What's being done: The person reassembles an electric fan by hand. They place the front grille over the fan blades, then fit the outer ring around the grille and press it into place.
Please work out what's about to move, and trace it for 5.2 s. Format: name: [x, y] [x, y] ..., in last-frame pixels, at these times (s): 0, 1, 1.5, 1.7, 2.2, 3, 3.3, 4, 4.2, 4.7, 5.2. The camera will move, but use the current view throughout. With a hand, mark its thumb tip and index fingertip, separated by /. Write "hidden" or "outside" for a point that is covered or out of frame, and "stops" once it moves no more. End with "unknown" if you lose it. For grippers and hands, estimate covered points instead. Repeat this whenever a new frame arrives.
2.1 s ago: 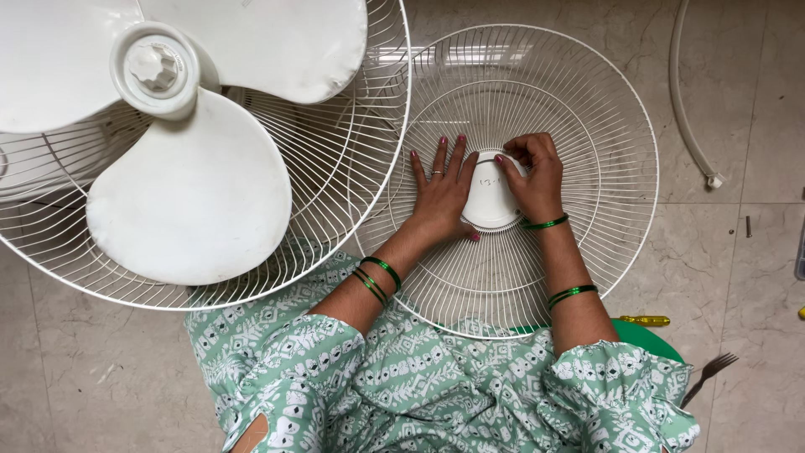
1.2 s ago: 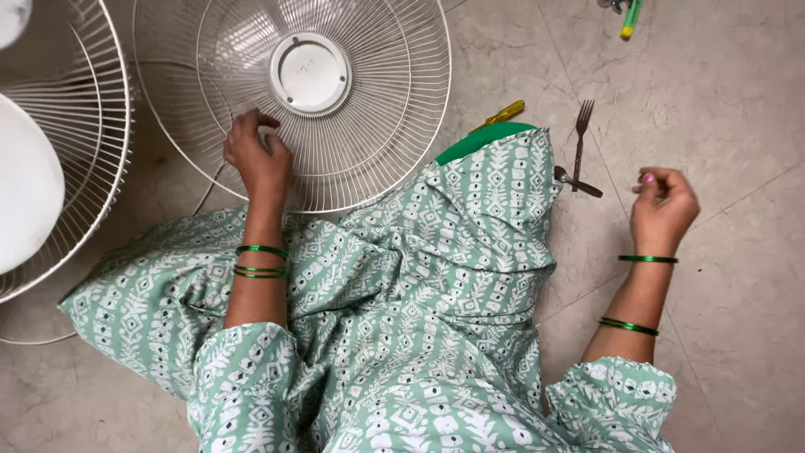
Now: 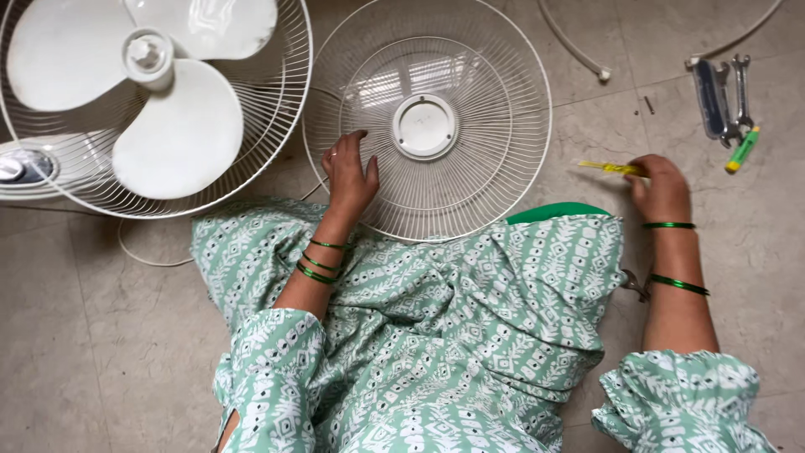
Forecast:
yellow-handled screwdriver: [619, 169] [399, 112] [389, 108] [386, 107] [407, 105] [412, 105] [400, 92] [370, 80] [369, 81] [361, 79] [371, 82]
left hand: [373, 160]/[365, 133] [405, 169]/[385, 124] [407, 171]/[386, 127] [407, 171]/[386, 126] [409, 171]/[388, 124] [414, 174]/[401, 119] [416, 165]/[401, 114] [427, 152]/[389, 106] [428, 151]/[388, 105] unknown
right hand: [630, 175]/[634, 165] [479, 123]/[480, 113] [465, 114]/[467, 107] [459, 109]/[462, 103] [461, 97]/[477, 99] [460, 109]/[477, 98] [462, 89]/[475, 83] [434, 84]/[437, 77] [432, 85]/[436, 77] stops

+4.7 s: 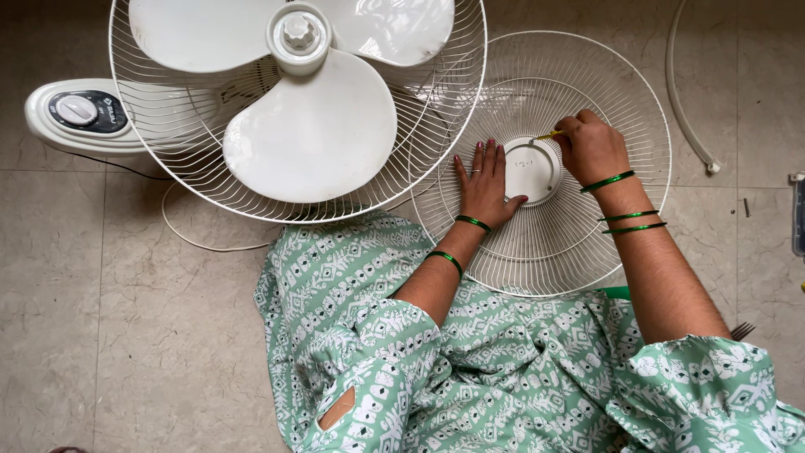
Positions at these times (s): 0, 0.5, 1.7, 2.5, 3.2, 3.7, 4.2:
yellow-handled screwdriver: [553, 135] [551, 138] [547, 130] [538, 138] [544, 142] [549, 145] [560, 160]
right hand: [553, 139]/[559, 131] [549, 140]/[556, 133] [543, 140]/[559, 116] [537, 141]/[553, 133] [542, 139]/[548, 122] [552, 146]/[568, 147] [568, 172]/[571, 161]

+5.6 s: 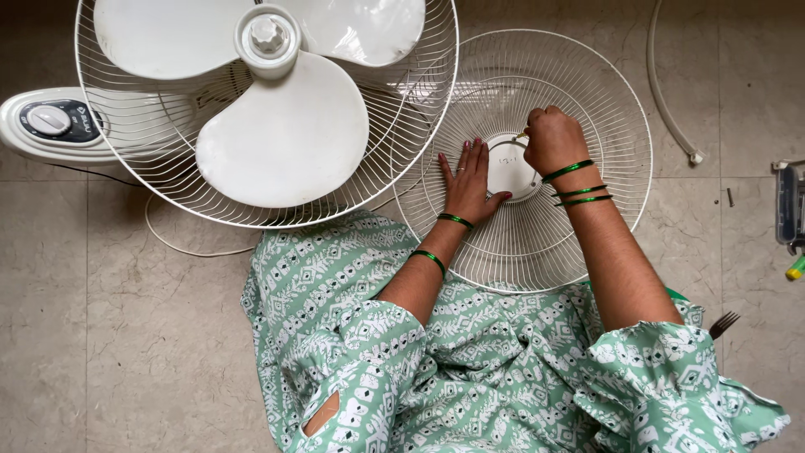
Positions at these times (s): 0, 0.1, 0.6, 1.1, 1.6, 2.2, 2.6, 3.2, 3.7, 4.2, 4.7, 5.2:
yellow-handled screwdriver: [526, 132] [534, 128] [515, 201] [464, 181] [473, 171] [480, 171] [486, 171] [495, 172] [503, 173] [496, 170] stops
left hand: [510, 195]/[482, 143] [510, 191]/[481, 141] [517, 207]/[524, 202] [468, 186]/[459, 177] [474, 169]/[465, 164] [479, 171]/[472, 163] [507, 168]/[511, 146] [505, 176]/[526, 164] [496, 177]/[483, 112] [493, 202]/[473, 152] stops
right hand: [529, 130]/[535, 127] [538, 128]/[542, 125] [525, 224]/[541, 196] [484, 253]/[504, 216] [480, 253]/[500, 215] [480, 252]/[501, 215] [480, 251]/[500, 214] [487, 250]/[505, 212] [515, 178]/[508, 168] [493, 165]/[507, 157] [494, 172]/[514, 158] [507, 169]/[512, 162]

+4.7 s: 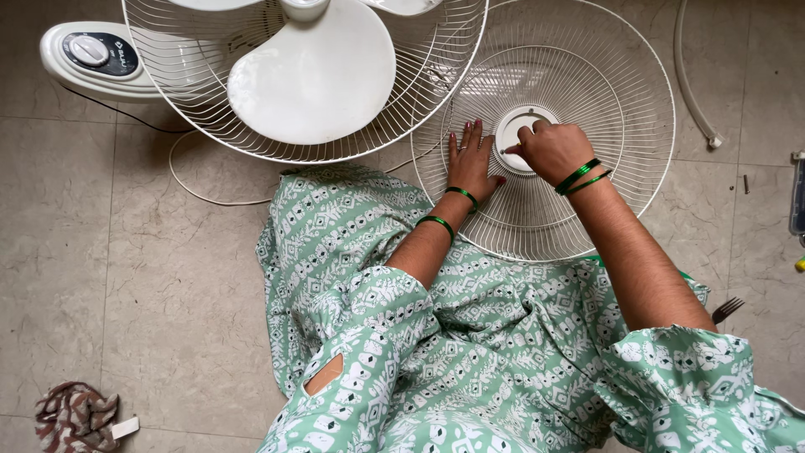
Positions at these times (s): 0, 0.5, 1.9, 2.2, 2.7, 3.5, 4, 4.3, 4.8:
yellow-handled screwdriver: [513, 150] [512, 148] [506, 151] [505, 149] [536, 151] [575, 166] [572, 158] [566, 150] [563, 152]
right hand: [511, 151]/[533, 138] [525, 149]/[530, 142] [514, 148]/[524, 138] [515, 146]/[516, 144] [534, 140]/[542, 154] [574, 171]/[579, 161] [576, 166]/[575, 154] [579, 154]/[578, 155] [567, 150]/[580, 153]

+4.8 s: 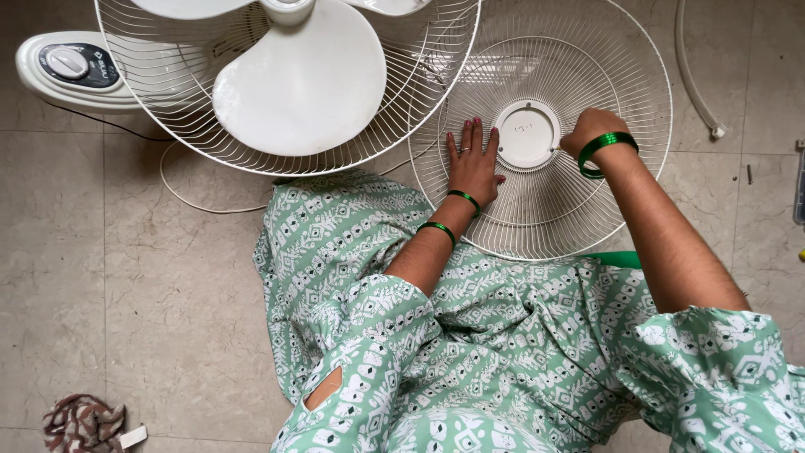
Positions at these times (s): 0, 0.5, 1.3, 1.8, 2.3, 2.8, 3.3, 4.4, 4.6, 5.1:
yellow-handled screwdriver: [562, 148] [562, 148] [563, 147] [562, 147] [555, 148] [567, 146] [552, 102] stops
right hand: [566, 146]/[580, 149] [579, 149]/[572, 144] [578, 149]/[570, 135] [569, 153]/[578, 144] [569, 148]/[572, 145] [567, 154]/[589, 153] [559, 106]/[558, 99] stops

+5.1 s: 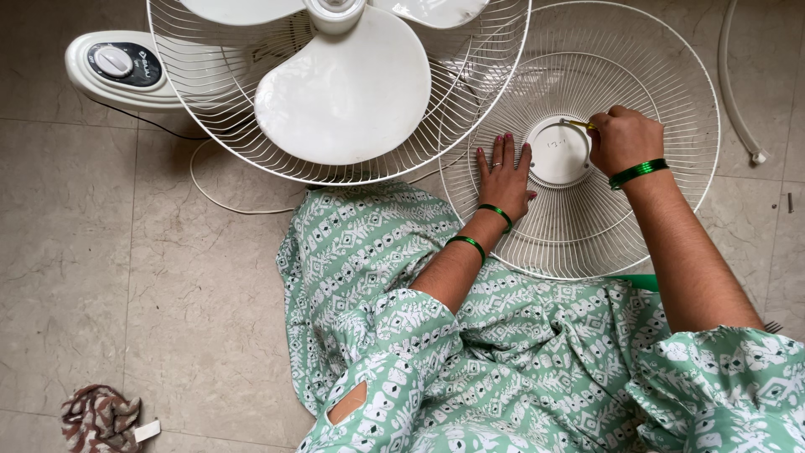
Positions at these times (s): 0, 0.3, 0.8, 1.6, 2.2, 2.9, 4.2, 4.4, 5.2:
yellow-handled screwdriver: [584, 123] [575, 121] [566, 120] [561, 171] [550, 177] hidden [607, 183] [608, 179] [603, 166]
left hand: [534, 196]/[525, 145] [533, 196]/[525, 145] [529, 197]/[522, 146] [530, 196]/[522, 145] [531, 198]/[522, 149] [531, 201]/[524, 150] [529, 204]/[531, 159] stops
right hand: [593, 127]/[595, 124] [590, 129]/[588, 122] [577, 134]/[585, 124] [566, 177]/[569, 166] [555, 185]/[555, 175] [538, 175]/[541, 166] [607, 190]/[613, 179] [608, 185]/[615, 174] [621, 166]/[610, 162]

